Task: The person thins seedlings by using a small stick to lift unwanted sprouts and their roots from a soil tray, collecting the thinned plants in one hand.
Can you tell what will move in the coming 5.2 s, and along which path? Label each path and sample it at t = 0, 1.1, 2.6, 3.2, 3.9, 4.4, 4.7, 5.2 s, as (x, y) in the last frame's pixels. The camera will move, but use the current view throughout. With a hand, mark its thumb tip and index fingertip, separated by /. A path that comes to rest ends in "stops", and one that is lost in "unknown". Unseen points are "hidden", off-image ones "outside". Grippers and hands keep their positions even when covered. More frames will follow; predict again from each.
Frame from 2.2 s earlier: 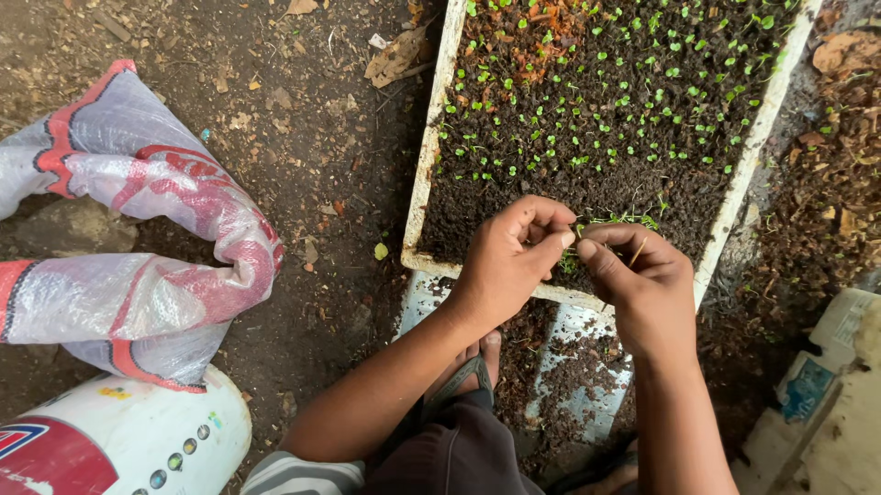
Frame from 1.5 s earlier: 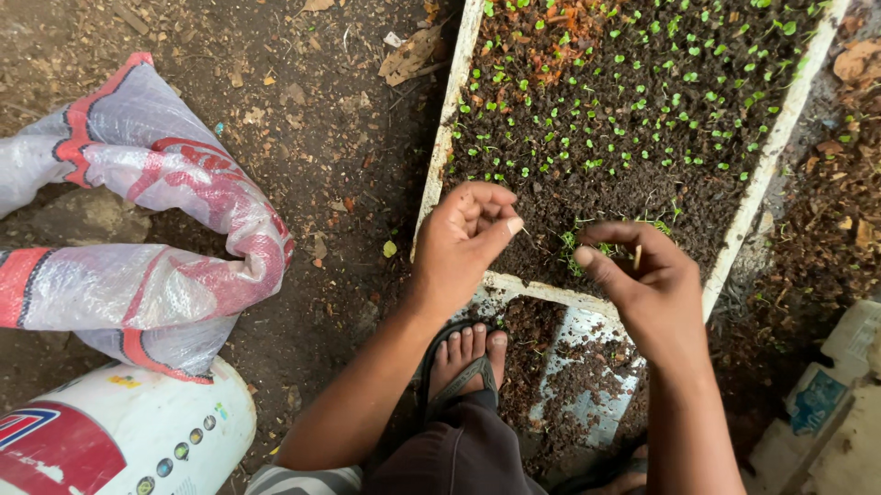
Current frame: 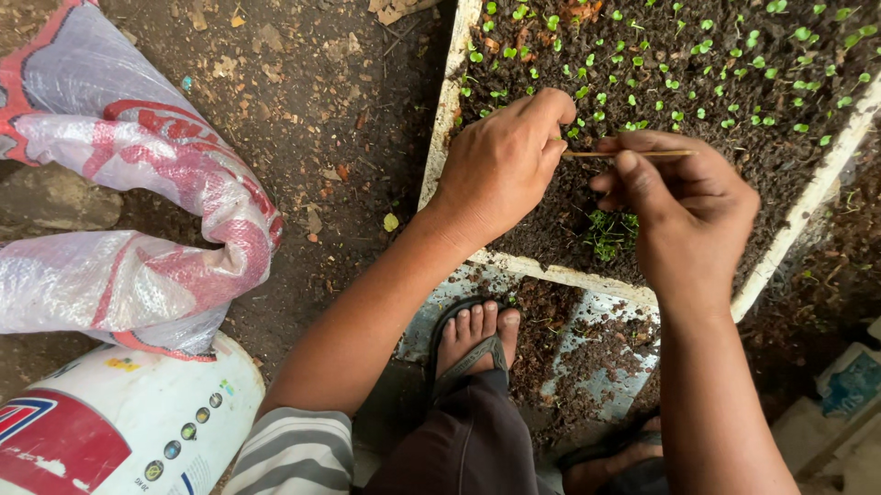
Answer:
thin wooden stick: (628, 154) (609, 167) (742, 186) (664, 147) (667, 148) (696, 157) (769, 197) (703, 218)
tiny green seedling: hidden hidden (553, 147) (570, 149) (587, 151) stops
left hand: (556, 141)/(561, 122) (519, 148)/(517, 142) (536, 140)/(531, 151) (565, 126)/(575, 137) (569, 113)/(576, 136) (525, 187)/(508, 190) (574, 208)/(587, 210) (594, 229)/(595, 233)
right hand: (619, 158)/(622, 144) (606, 168)/(602, 159) (750, 178)/(754, 174) (664, 142)/(669, 139) (662, 140)/(664, 143) (699, 144)/(709, 163) (781, 190)/(790, 193) (710, 209)/(709, 208)

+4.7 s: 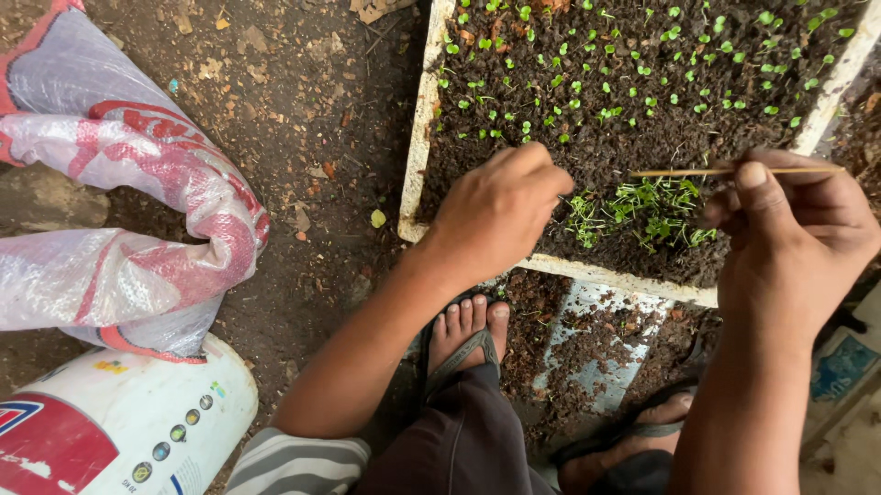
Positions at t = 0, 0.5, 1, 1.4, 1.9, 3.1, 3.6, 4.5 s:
thin wooden stick: (736, 172) (675, 196) (688, 193) (706, 137) (685, 123) (688, 129) (672, 211) (720, 180)
tiny green seedling: hidden (591, 218) (581, 215) hidden hidden (595, 132) stops
tiny green seedling: hidden hidden hidden hidden hidden hidden (578, 221) (540, 211)
left hand: (552, 192)/(564, 193) (572, 213)/(573, 216) (577, 222)/(565, 220) (558, 133)/(550, 161) (588, 128)/(586, 130) (531, 163)/(491, 180) (569, 256)/(564, 232) (532, 206)/(533, 203)
right hand: (747, 164)/(756, 168) (681, 187)/(680, 186) (705, 185)/(704, 177) (712, 128)/(720, 125) (678, 117)/(681, 120) (679, 114)/(699, 131) (674, 211)/(678, 202) (727, 178)/(730, 176)

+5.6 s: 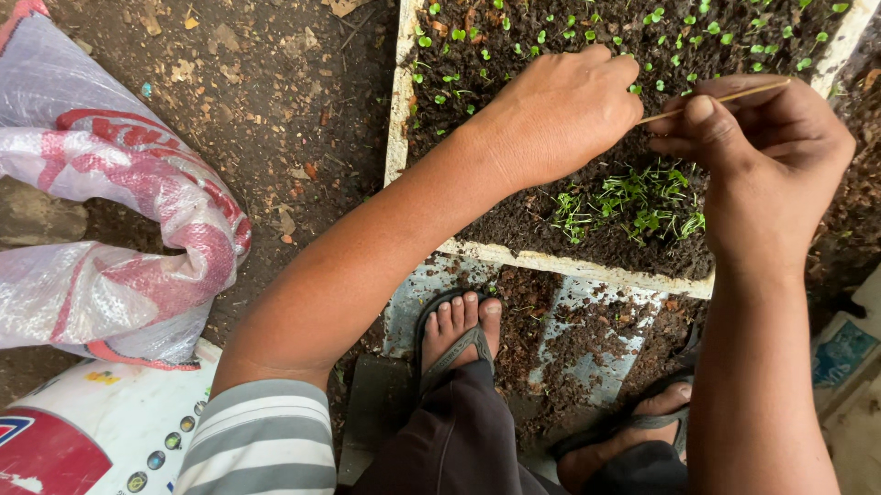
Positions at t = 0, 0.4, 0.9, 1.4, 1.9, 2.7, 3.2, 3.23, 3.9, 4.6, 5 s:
thin wooden stick: (713, 103) (683, 113) (641, 99) (793, 150) (820, 179) (676, 237) (540, 233) (537, 230) (519, 222) (536, 206) (475, 114)
tiny green seedling: (581, 153) (599, 138) stops
tiny green seedling: hidden hidden hidden hidden hidden (584, 239) (486, 235) (485, 233) (471, 219) (398, 156) (402, 144)
left hand: (605, 118)/(602, 114) (594, 97)/(602, 109) (512, 175)/(510, 181) (553, 182)/(554, 183) (624, 175)/(627, 193) (591, 263)/(605, 230) (469, 265)/(446, 185) (465, 264)/(447, 193) (443, 227)/(443, 211) (368, 162)/(364, 143) (374, 145)/(368, 99)
right hand: (690, 96)/(699, 103) (670, 101)/(677, 111) (627, 104)/(632, 106) (830, 156)/(833, 145) (845, 178)/(851, 174) (606, 264)/(608, 252) (487, 251)/(490, 243) (484, 250)/(487, 242) (466, 259)/(467, 213) (540, 183)/(503, 181) (477, 121)/(474, 95)

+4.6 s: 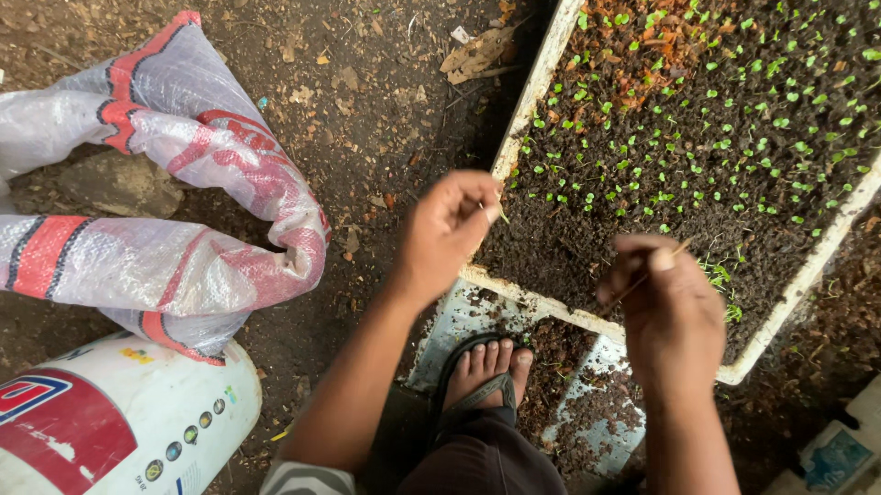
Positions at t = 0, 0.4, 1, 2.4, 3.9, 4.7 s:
thin wooden stick: (647, 276) (606, 195) (571, 186) (716, 259) (736, 297) (734, 302)
tiny green seedling: (501, 210) (503, 201) (506, 197) stops
left hand: (493, 212)/(497, 197) (496, 198)/(505, 163) (496, 187)/(505, 160) (583, 271)/(581, 263) (625, 277)/(627, 288) (636, 286)/(633, 292)
right hand: (658, 259)/(617, 251) (608, 201)/(607, 181) (573, 186)/(576, 176) (724, 260)/(734, 251) (750, 296)/(755, 287) (739, 302)/(743, 296)

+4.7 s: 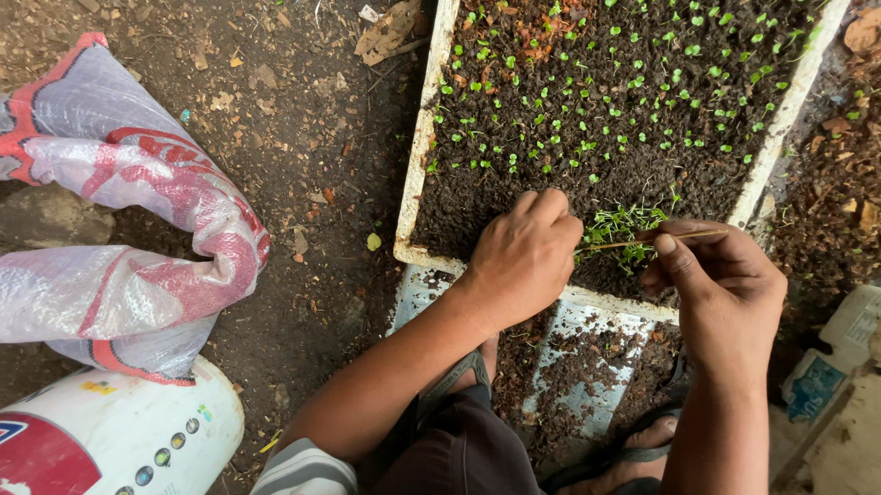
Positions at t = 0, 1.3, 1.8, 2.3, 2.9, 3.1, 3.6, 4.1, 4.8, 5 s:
thin wooden stick: (655, 241) (499, 151) (507, 144) (503, 148) (611, 154) (723, 202) (718, 234) (696, 235) (553, 169) (523, 148)
tiny green seedling: hidden hidden hidden hidden hidden hidden hidden (589, 227) (464, 181) hidden
left hand: (567, 241)/(564, 247) (438, 163)/(437, 161) (447, 165)/(449, 161) (428, 159)/(449, 162) (449, 190)/(433, 193) (541, 215)/(540, 213) (588, 235)/(585, 230) (581, 220)/(577, 218) (460, 175)/(451, 181) (460, 167)/(452, 176)
right hand: (660, 240)/(665, 233) (498, 149)/(499, 146) (506, 144)/(504, 142) (498, 149)/(494, 147) (614, 156)/(620, 150) (741, 201)/(749, 197) (732, 230)/(739, 225) (710, 235)/(715, 229) (565, 165)/(565, 161) (529, 143)/(532, 141)

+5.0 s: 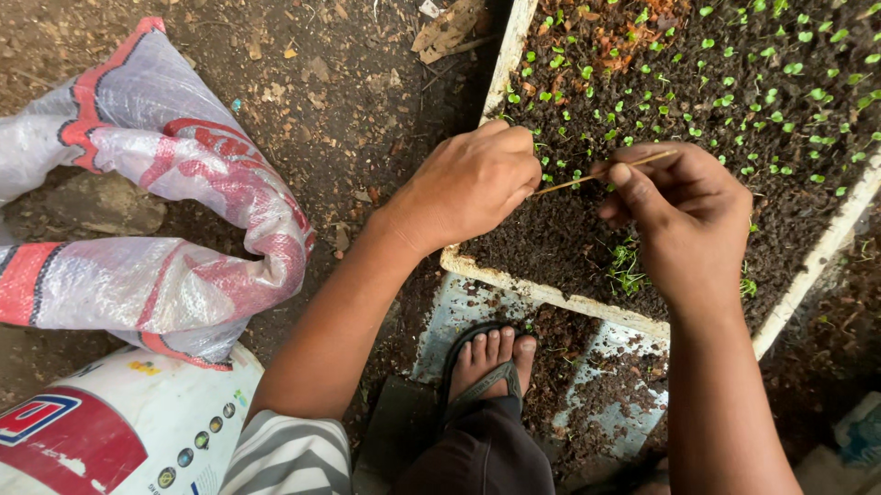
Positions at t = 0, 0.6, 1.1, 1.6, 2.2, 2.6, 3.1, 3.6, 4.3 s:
thin wooden stick: (604, 173) (598, 166) (591, 164) (586, 169) (794, 218) (755, 244) (736, 243) (770, 248) (563, 302)
left hand: (526, 183)/(516, 192) (533, 169)/(508, 183) (531, 173)/(510, 184) (525, 177)/(522, 171) (574, 219)/(567, 215) (612, 226)/(616, 246) (627, 231)/(623, 248) (560, 216)/(558, 216) (490, 291)/(491, 298)
right hand: (613, 168)/(615, 166) (604, 159)/(606, 160) (596, 157)/(594, 163) (587, 167)/(589, 168) (822, 228)/(833, 218) (772, 241)/(778, 236) (753, 240)/(758, 234) (799, 242)/(804, 247) (536, 326)/(523, 320)

